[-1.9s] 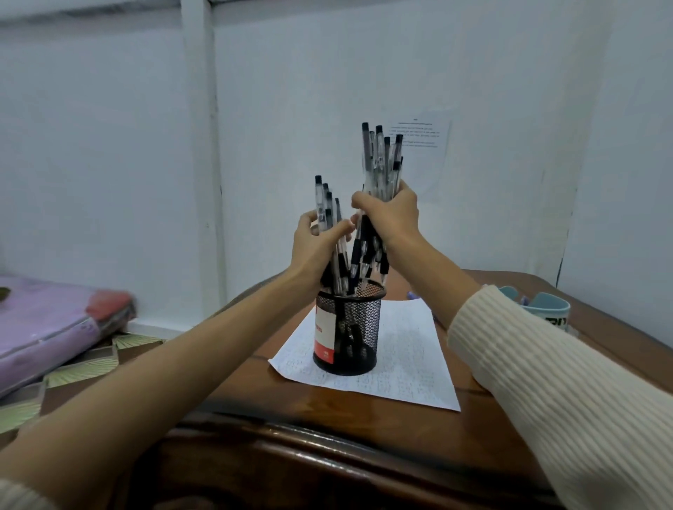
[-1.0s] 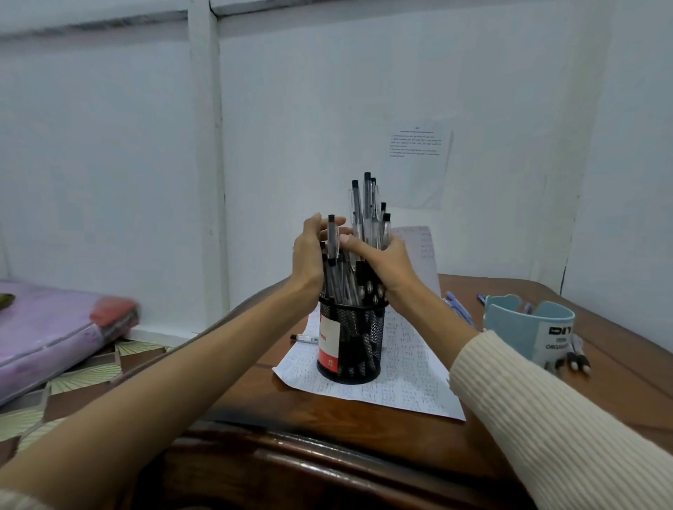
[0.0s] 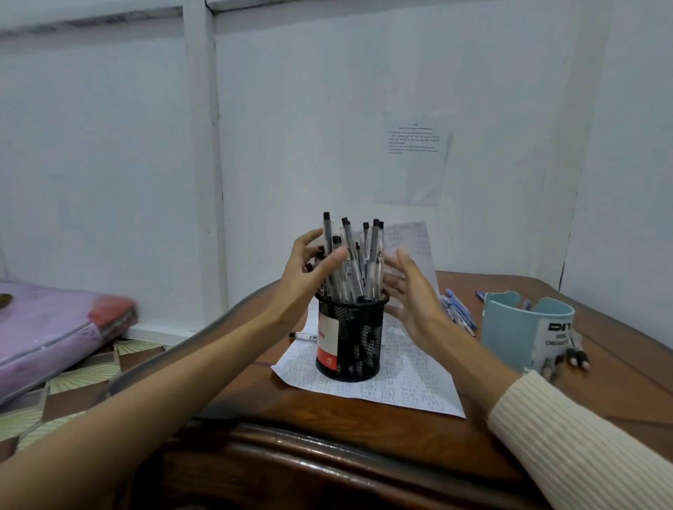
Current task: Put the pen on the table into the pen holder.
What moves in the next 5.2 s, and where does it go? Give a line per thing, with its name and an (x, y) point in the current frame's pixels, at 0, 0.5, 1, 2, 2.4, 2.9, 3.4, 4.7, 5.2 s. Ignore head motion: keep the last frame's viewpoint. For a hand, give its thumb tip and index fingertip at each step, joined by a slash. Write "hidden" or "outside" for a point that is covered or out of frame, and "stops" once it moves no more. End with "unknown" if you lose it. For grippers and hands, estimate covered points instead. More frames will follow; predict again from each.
black mesh pen holder: (350, 339) (349, 337) (349, 337) (350, 337) (354, 335) (352, 335) (352, 336) (305, 333) (306, 334)
large bunch of black pens: (350, 265) (352, 265) (349, 268) (350, 269) (366, 263) (308, 272) stops
single black pen: (305, 336) (305, 336) (305, 336) (305, 336) (305, 336) (305, 336) (305, 336) (305, 336) (343, 327)
left hand: (349, 254)/(330, 229) (374, 247)/(373, 228) (380, 189)/(395, 187) (345, 216)/(357, 223) (387, 272)/(386, 238) (343, 213)/(367, 216) (370, 196)/(395, 224) (304, 330)/(310, 290) (295, 326)/(303, 303)
right hand: (392, 247)/(374, 254) (351, 365)/(348, 317) (353, 365)/(350, 318) (353, 365)/(351, 319) (352, 362)/(353, 312) (353, 364)/(350, 320) (353, 364)/(351, 319) (367, 364)/(362, 326) (342, 329)/(333, 321)

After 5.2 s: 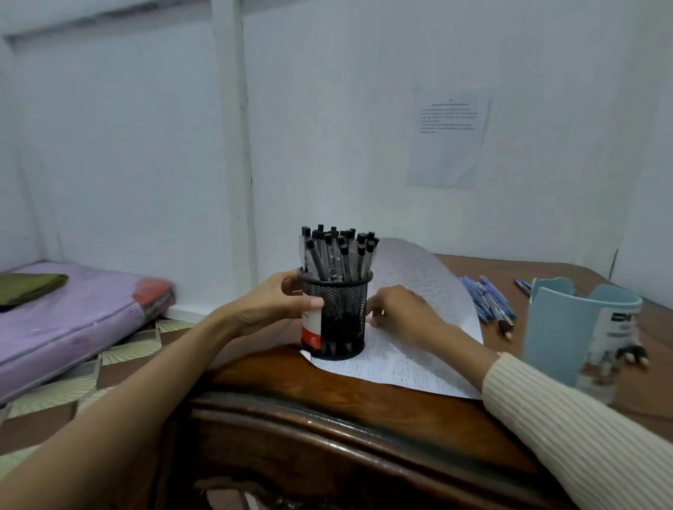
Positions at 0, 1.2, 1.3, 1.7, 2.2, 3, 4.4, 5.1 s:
single black pen: (373, 312) (337, 200) (338, 206) (343, 226) (340, 246) hidden hidden hidden
large bunch of blue pens: (488, 301) (488, 301) (488, 301) (488, 301) (488, 301) (488, 301) (469, 305) (473, 304)
small bunch of blue pens: (524, 287) (524, 287) (524, 287) (524, 287) (524, 287) (524, 287) (524, 287) (536, 301)
left hand: (324, 310)/(331, 287) (325, 308)/(332, 286) (324, 306)/(332, 284) (323, 303)/(332, 283) (323, 303)/(334, 282) (493, 132)/(480, 149) (515, 287)/(472, 273) (514, 297)/(467, 272)
right hand: (371, 314)/(362, 307) (339, 216)/(327, 146) (336, 213)/(324, 169) (360, 184)/(336, 198) (349, 212)/(330, 227) (566, 181)/(550, 181) (538, 275)/(544, 274) (540, 278)/(545, 276)

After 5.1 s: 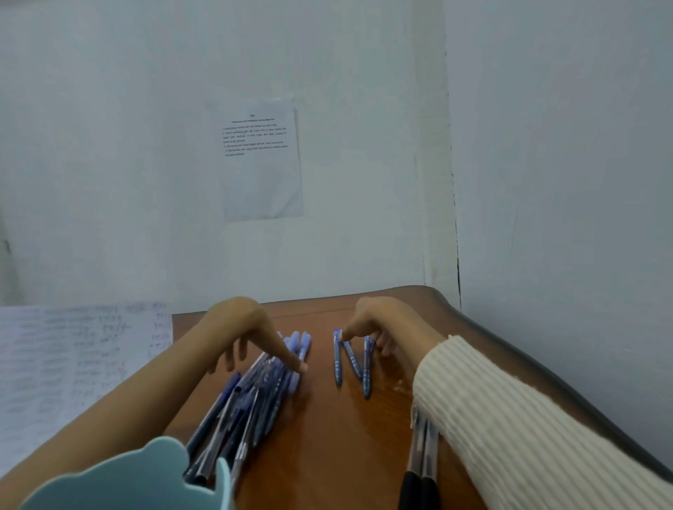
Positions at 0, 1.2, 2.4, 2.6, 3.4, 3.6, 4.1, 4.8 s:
large bunch of blue pens: (250, 400) (250, 370) (260, 316) (261, 354) (235, 362) (234, 361) (248, 339) outside
small bunch of blue pens: (352, 361) (335, 347) (372, 343) (379, 348) (301, 364) (315, 337) (327, 360) (128, 101)
left hand: (306, 373)/(261, 338) (277, 357)/(270, 348) (286, 315)/(282, 307) (283, 373)/(269, 371) (259, 364)/(253, 364) (261, 364)/(253, 363) (276, 334)/(270, 334) outside
right hand: (343, 331)/(360, 321) (335, 348)/(345, 332) (329, 333)/(338, 331) (335, 347)/(344, 343) (272, 399)/(291, 381) (299, 360)/(313, 341) (289, 347)/(304, 350) (180, 46)/(186, 57)

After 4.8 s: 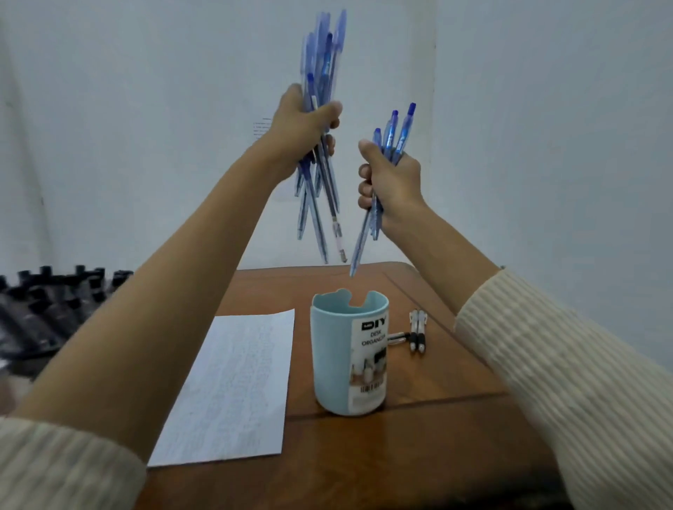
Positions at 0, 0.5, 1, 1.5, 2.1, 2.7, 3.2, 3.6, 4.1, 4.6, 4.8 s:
large bunch of blue pens: (318, 131) (337, 181) (330, 228) (323, 239) (336, 277) (335, 293) stops
small bunch of blue pens: (383, 184) (381, 219) (374, 243) (365, 303) stops
left hand: (334, 104)/(321, 103) (361, 172)/(344, 168) (346, 224)/(338, 213) (339, 228)/(334, 210) (329, 208)/(347, 216) (320, 206)/(336, 212) (325, 232)/(343, 238) (321, 241)/(337, 246) (303, 240)/(338, 258) (279, 227)/(299, 230) (267, 262)/(282, 259)
right hand: (360, 146)/(371, 156) (363, 192)/(369, 200) (359, 189)/(357, 214) (355, 183)/(368, 197) (362, 203)/(347, 206) (377, 201)/(361, 197) (370, 224)/(354, 249) (399, 249)/(377, 255) (412, 281)/(394, 289) (397, 280)/(391, 292) (379, 280)/(351, 280)

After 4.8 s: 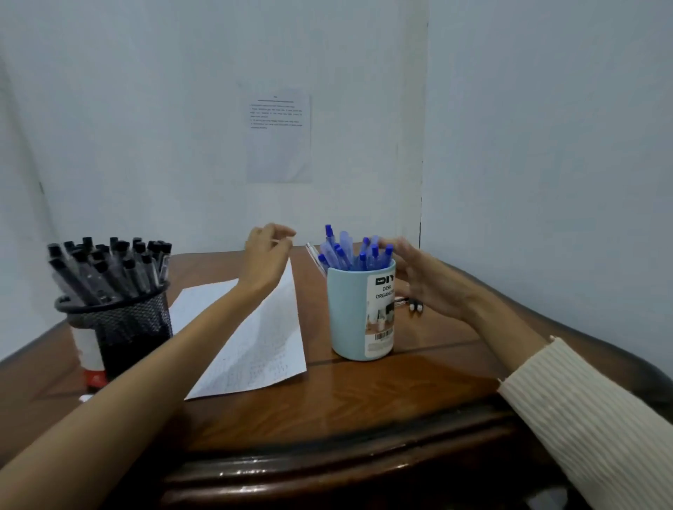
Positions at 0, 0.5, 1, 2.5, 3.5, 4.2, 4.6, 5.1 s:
black mesh pen holder: (119, 339) (119, 339) (119, 339) (119, 339) (119, 339) (119, 339) (119, 339) (184, 318)
light blue pen holder: (362, 312) (349, 295) (328, 244) (306, 254) (303, 260) stops
small bunch of black pens: (414, 306) (414, 306) (414, 306) (414, 306) hidden (373, 293) (354, 306) (315, 305)
left hand: (280, 234)/(292, 232) (285, 311)/(277, 299) (300, 303)/(296, 290) (317, 295)/(314, 289) (314, 288)/(313, 288) (327, 262)/(333, 241) (152, 154)/(157, 158) (182, 330)/(194, 287)
right hand: (386, 240)/(359, 245) (347, 309)/(344, 265) (313, 252)/(337, 223) (298, 261)/(310, 239) (334, 258)/(346, 244) (355, 299)/(365, 288) (360, 291)/(359, 285) (312, 316)/(341, 294)

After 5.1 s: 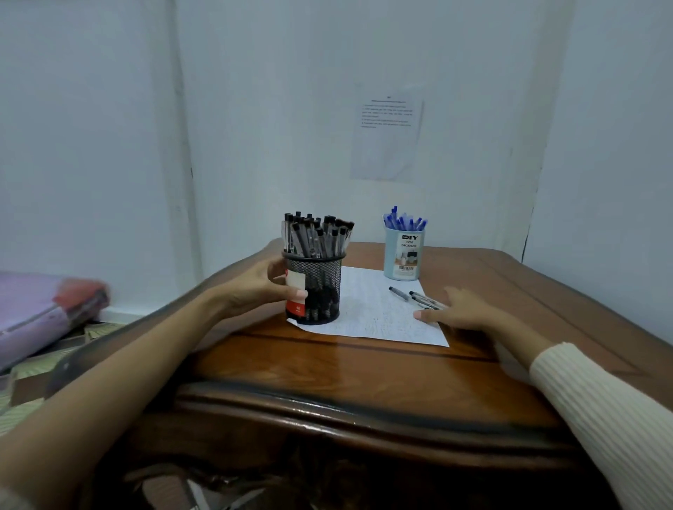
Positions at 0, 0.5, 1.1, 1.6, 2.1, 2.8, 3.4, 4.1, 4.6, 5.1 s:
black mesh pen holder: (313, 290) (323, 285) (333, 292) stops
small bunch of black pens: (419, 301) (418, 301) (396, 296) (432, 269) (345, 166) (351, 189) (331, 201) (334, 204) stops
left hand: (309, 300)/(317, 266) (332, 291)/(319, 249) (345, 295)/(325, 254) (343, 299)/(328, 258) (341, 282)/(335, 263) (338, 280)/(338, 264) (340, 281)/(338, 266) (339, 281)/(337, 266) (339, 282)/(338, 265) (339, 291)/(335, 268)
right hand: (413, 311)/(441, 295) (417, 309)/(432, 313) (398, 305)/(408, 299) (415, 270)/(411, 271) (334, 162)/(330, 148) (337, 164)/(340, 163) (335, 181)/(314, 181) (318, 186)/(313, 187) (324, 193)/(312, 198) (315, 259)/(338, 221)

